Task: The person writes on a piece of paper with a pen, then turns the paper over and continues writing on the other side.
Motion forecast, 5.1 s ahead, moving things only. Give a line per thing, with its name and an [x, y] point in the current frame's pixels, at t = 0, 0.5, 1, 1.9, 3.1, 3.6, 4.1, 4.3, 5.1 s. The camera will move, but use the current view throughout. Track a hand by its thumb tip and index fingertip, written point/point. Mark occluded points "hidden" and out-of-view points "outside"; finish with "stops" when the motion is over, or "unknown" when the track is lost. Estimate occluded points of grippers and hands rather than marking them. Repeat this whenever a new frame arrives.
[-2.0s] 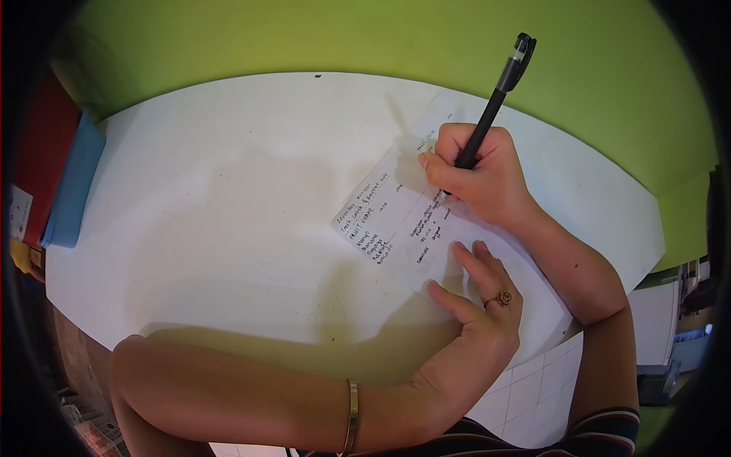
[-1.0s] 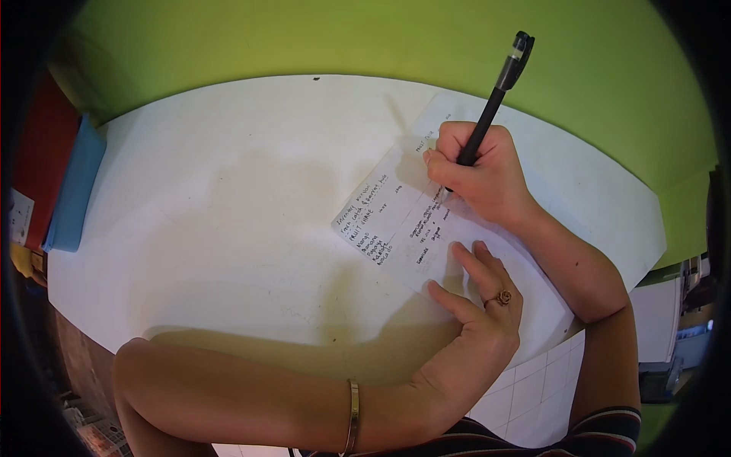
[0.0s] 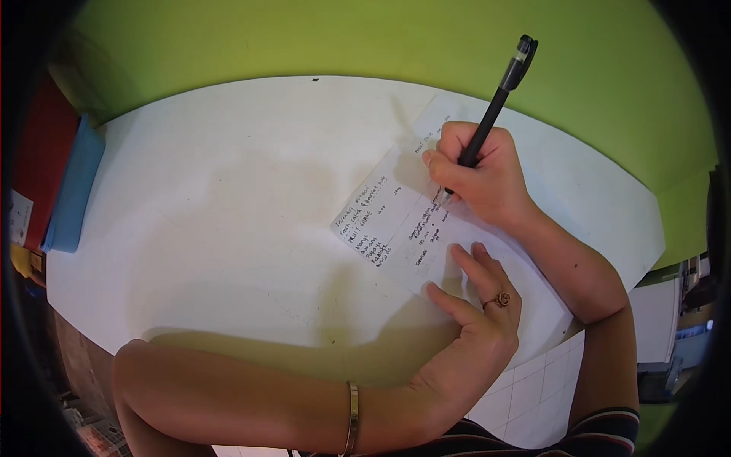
right hand: [426, 161]/[467, 174] [437, 142]/[468, 159] [427, 155]/[468, 168] [430, 160]/[470, 170] [432, 154]/[472, 166] [434, 153]/[472, 163] [436, 154]/[473, 164] [437, 152]/[473, 164] [439, 152]/[478, 160]

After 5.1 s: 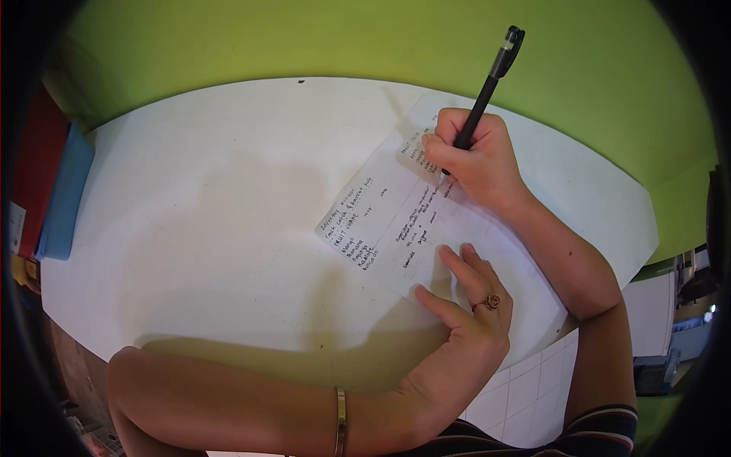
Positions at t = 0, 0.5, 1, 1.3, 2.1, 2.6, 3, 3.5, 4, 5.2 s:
black pen: [479, 105] [482, 104] [487, 105] [462, 133] [458, 128] [462, 132] [465, 129] [467, 128] [467, 129] [442, 151]
left hand: [438, 302]/[476, 265] [435, 300]/[477, 261] [438, 301]/[476, 263] [442, 305]/[473, 266] [444, 305]/[469, 265] [448, 305]/[471, 264] [447, 304]/[471, 264] [446, 303]/[472, 263] [454, 306]/[471, 264] [453, 307]/[462, 284]
right hand: [424, 150]/[465, 158] [425, 148]/[467, 157] [440, 117]/[467, 135] [402, 180]/[444, 197] [391, 189]/[439, 197] [396, 190]/[441, 197] [398, 189]/[441, 197] [400, 183]/[442, 192] [398, 182]/[442, 192] [368, 214]/[416, 220]

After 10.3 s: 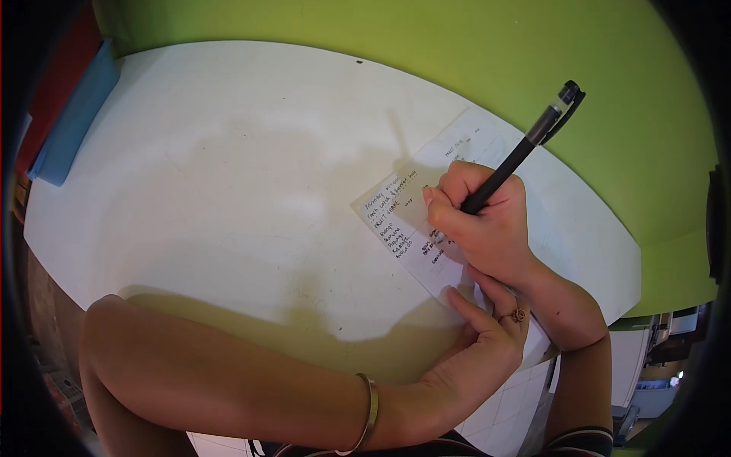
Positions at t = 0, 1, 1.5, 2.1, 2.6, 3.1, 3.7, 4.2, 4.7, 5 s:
black pen: [511, 162] [511, 158] [511, 155] [513, 174] [513, 181] [516, 181] stops
right hand: [426, 198]/[472, 218] [428, 191]/[472, 213] [439, 171]/[474, 203] [419, 216]/[461, 225] [423, 222]/[469, 232] [426, 216]/[467, 230] [428, 213]/[469, 228] stops

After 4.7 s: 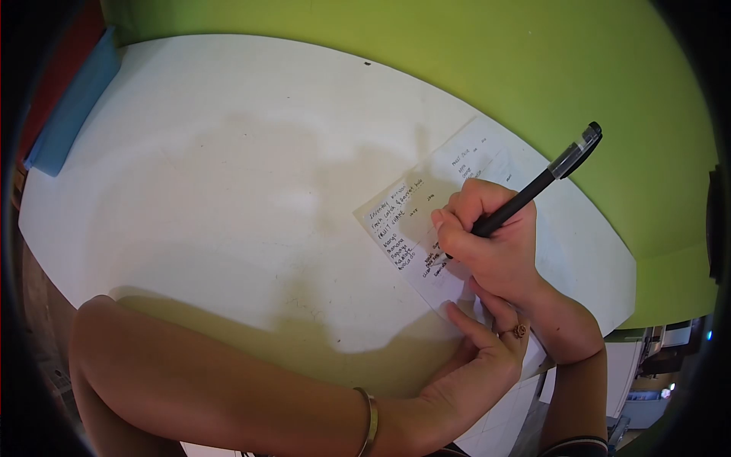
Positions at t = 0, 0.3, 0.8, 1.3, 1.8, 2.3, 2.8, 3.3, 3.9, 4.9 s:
black pen: [525, 197] [527, 196] [523, 186] [526, 191] [525, 192] [525, 193] [527, 192] [528, 193] [530, 192] [526, 168]

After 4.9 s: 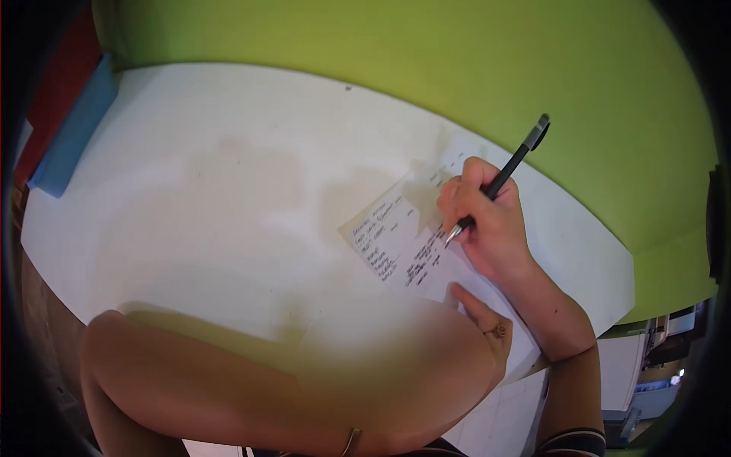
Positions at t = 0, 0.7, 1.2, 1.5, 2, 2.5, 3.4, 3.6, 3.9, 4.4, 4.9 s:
black pen: [499, 181] [546, 160] [519, 143] [515, 149] [509, 152] [510, 151] [514, 152] [512, 151] [513, 150] stops
left hand: [457, 328]/[469, 304] [466, 325]/[482, 302] stops
right hand: [448, 189]/[475, 209] [507, 126]/[493, 146] [472, 142]/[478, 187] [454, 162]/[484, 187] [453, 172]/[484, 191] [455, 172]/[485, 191] [460, 169]/[486, 189] [460, 169]/[486, 189] [461, 168]/[487, 188] [465, 166]/[492, 186] [468, 163]/[491, 183]

